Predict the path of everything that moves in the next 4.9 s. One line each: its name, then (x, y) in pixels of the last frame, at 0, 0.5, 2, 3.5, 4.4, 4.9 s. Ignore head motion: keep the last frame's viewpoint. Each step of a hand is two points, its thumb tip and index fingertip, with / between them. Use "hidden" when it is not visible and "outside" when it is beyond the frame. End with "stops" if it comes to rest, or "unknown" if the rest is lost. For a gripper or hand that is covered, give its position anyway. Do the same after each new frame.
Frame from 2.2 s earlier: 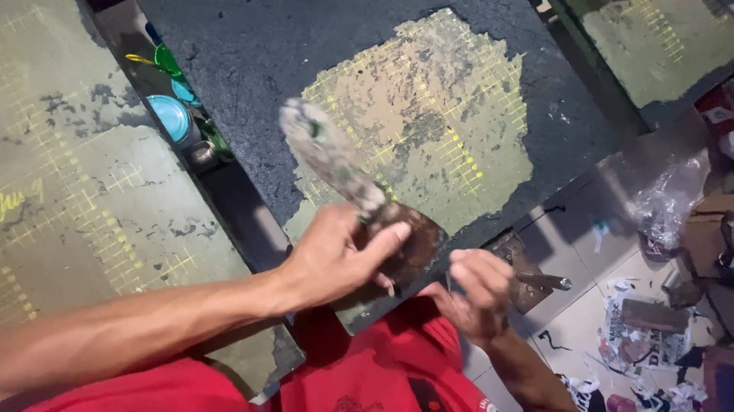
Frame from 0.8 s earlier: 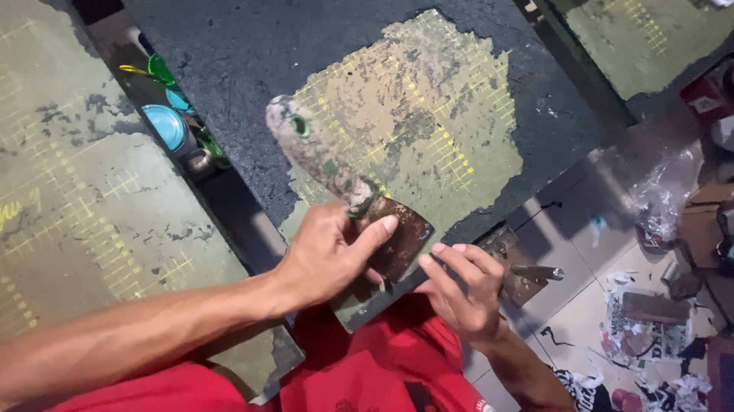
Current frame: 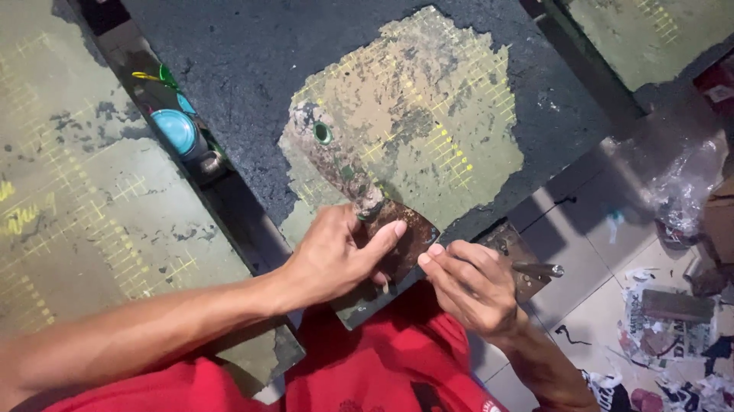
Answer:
rusty putty knife with paint-crusted handle: (362, 192) (345, 186) (339, 179) (373, 187) stops
left hand: (406, 230)/(356, 261) (391, 220)/(364, 268) (393, 222)/(372, 266) (413, 235)/(397, 267) (404, 234)/(383, 266) (402, 230)/(374, 264)
right hand: (430, 261)/(425, 257) (434, 269)/(452, 251) (462, 267)/(470, 257) (449, 252)/(445, 248) (441, 253)/(434, 246) (440, 252)/(442, 253)

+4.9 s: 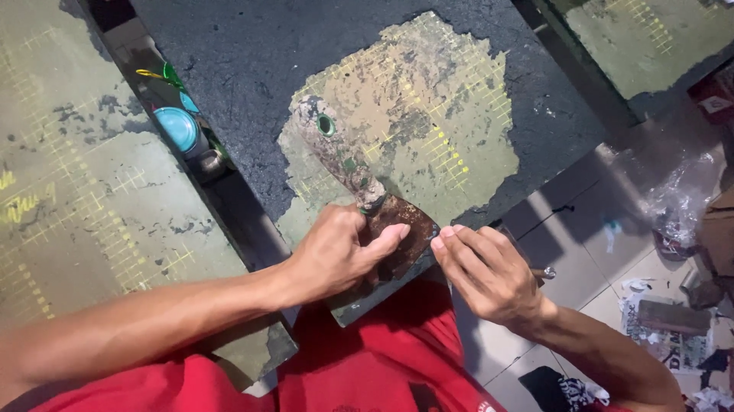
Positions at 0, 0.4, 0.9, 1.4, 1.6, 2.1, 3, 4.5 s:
rusty putty knife with paint-crusted handle: (366, 187) (348, 180) (357, 181) (369, 186) (371, 187) (350, 179) (369, 185) (368, 185)
left hand: (398, 226)/(370, 260) (388, 220)/(386, 245) (400, 221)/(375, 269) (402, 225)/(370, 259) (405, 233)/(358, 256) (398, 219)/(378, 268) (407, 229)/(373, 268) (401, 229)/(370, 265)
right hand: (435, 248)/(438, 250) (445, 258)/(450, 260) (428, 269)/(416, 252) (425, 269)/(423, 266) (423, 270)/(423, 268) (432, 261)/(438, 267) (419, 273)/(423, 271) (423, 272)/(423, 267)

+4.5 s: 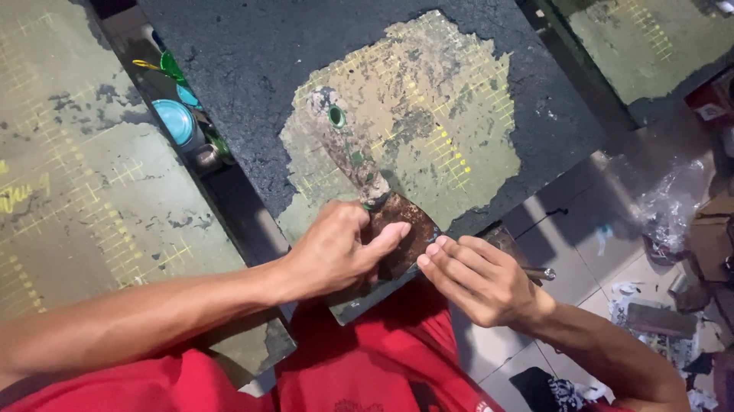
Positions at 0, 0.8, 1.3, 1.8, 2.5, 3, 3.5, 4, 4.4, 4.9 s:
rusty putty knife with paint-crusted handle: (372, 183) (354, 177) (367, 183) (374, 187) (342, 171) (348, 171) (369, 175) (423, 111) (433, 112) (432, 118)
left hand: (405, 228)/(372, 264) (393, 223)/(372, 267) (399, 225)/(364, 261) (405, 234)/(361, 258) (393, 207)/(368, 265) (392, 213)/(360, 257) (403, 206)/(384, 269) (373, 175)/(377, 176) (364, 182)/(371, 181) (358, 213)/(372, 201)
right hand: (425, 272)/(425, 267) (438, 262)/(445, 254) (426, 260)/(427, 257) (428, 259)/(431, 260) (457, 282)/(472, 283) (477, 287)/(505, 272) (404, 230)/(389, 199) (445, 174)/(448, 156) (437, 185)/(447, 167) (436, 191)/(453, 173)

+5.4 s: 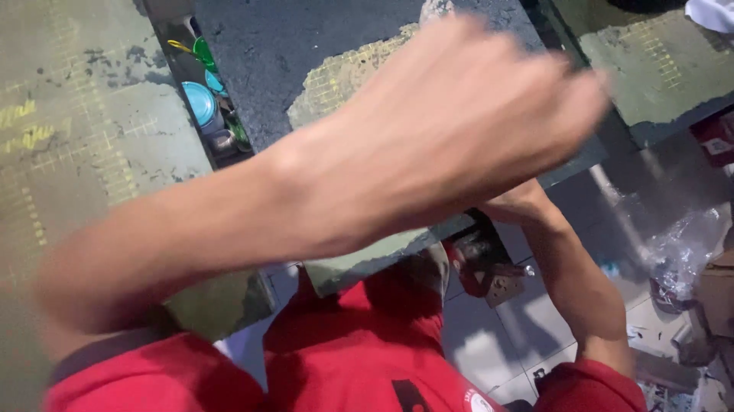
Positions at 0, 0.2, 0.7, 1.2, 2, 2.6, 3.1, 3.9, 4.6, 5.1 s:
rusty putty knife with paint-crusted handle: (437, 10) (442, 34) (453, 92) (440, 114) (426, 124) (423, 127) (459, 132) (434, 121) (437, 125) (425, 130)
left hand: (536, 96)/(514, 127) (533, 110)/(525, 135) (470, 188)/(453, 168) (413, 228)/(414, 205) (410, 226)/(424, 183) (403, 226)/(423, 184) (399, 218)/(433, 184) (426, 243)/(432, 169) (423, 233)/(431, 170) (417, 236)/(427, 178)
right hand: (453, 176)/(450, 147) (463, 172)/(472, 151) (444, 176)/(461, 160) (438, 187)/(444, 151) (448, 188)/(447, 151) (447, 189)/(445, 162) (460, 185)/(461, 175) (453, 184)/(457, 143) (454, 179)/(457, 145) (449, 186)/(451, 148)

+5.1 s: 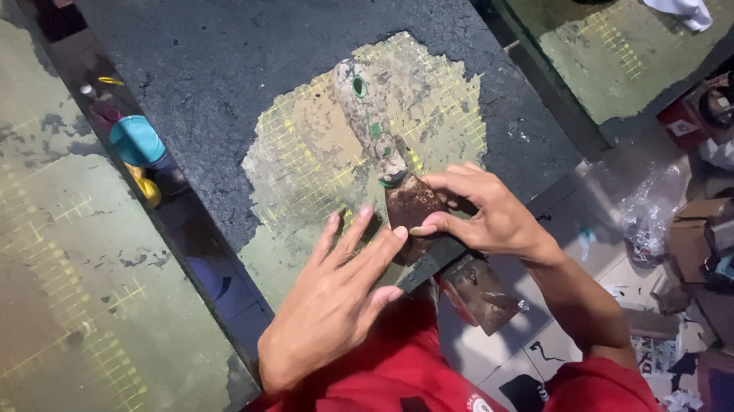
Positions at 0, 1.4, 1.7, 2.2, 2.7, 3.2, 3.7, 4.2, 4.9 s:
rusty putty knife with paint-crusted handle: (391, 168) (374, 182) (372, 183) (371, 184) (368, 187) (368, 186) (352, 181) (356, 184) (365, 186)
left hand: (399, 292)/(401, 231) (397, 272)/(410, 207) (394, 269)/(409, 206) (397, 272)/(410, 205) (400, 269)/(411, 204) (400, 269)/(406, 200) (393, 261)/(394, 193) (393, 263)/(400, 197) (396, 266)/(408, 204)
right hand: (425, 225)/(421, 183) (415, 239)/(402, 190) (416, 239)/(407, 192) (411, 247)/(408, 200) (452, 276)/(444, 237) (441, 272)/(448, 250) (419, 293)/(410, 265) (417, 286)/(413, 266) (420, 287)/(419, 270)

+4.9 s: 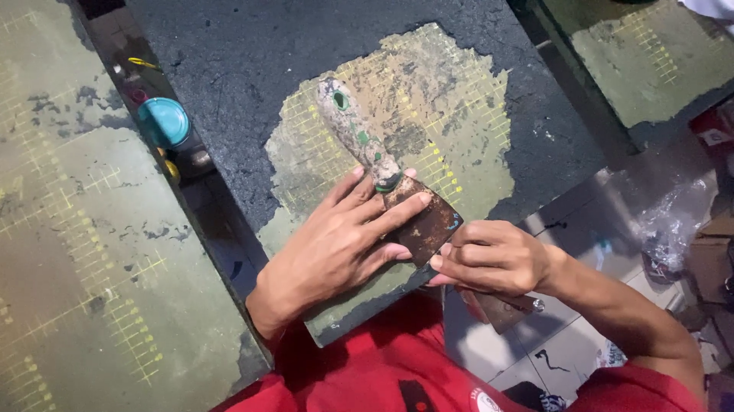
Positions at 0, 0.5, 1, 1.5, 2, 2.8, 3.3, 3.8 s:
left hand: (411, 254)/(427, 193) (406, 244)/(417, 185) (408, 250)/(426, 192) (406, 246)/(422, 189) (409, 248)/(427, 195) (408, 243)/(428, 192) stops
right hand: (433, 278)/(434, 260) (430, 278)/(434, 250) (433, 280)/(440, 257) (430, 279)/(442, 249) (432, 279)/(447, 254) (432, 279)/(450, 242) (435, 281)/(462, 248) (435, 280)/(454, 240)

